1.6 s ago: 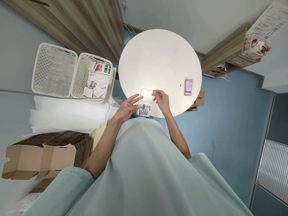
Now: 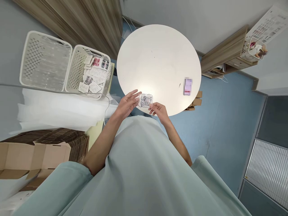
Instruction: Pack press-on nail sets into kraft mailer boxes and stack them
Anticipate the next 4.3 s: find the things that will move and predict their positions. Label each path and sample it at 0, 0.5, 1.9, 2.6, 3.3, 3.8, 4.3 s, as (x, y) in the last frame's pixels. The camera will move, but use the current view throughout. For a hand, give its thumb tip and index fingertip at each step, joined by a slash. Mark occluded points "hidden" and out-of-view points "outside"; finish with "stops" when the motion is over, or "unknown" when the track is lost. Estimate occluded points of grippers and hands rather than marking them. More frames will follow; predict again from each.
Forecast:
clear plastic case of dark press-on nails: (145, 100) (139, 98) (139, 98) (139, 98) (139, 98) (139, 98) hidden
white foam wrapping sheet: (66, 109) (66, 109) (66, 109) (66, 109) (60, 106) (79, 92) (149, 74)
left hand: (140, 98)/(139, 90) (138, 102)/(136, 97) (125, 108)/(125, 105) (91, 110)/(85, 106) (81, 112)/(86, 111) (87, 103)/(87, 99) (154, 103)/(151, 101)
right hand: (149, 104)/(150, 108) (145, 101)/(146, 106) (135, 105)/(135, 105) (93, 110)/(93, 110) (80, 107)/(86, 101) (86, 87)/(94, 88) (165, 72)/(164, 74)

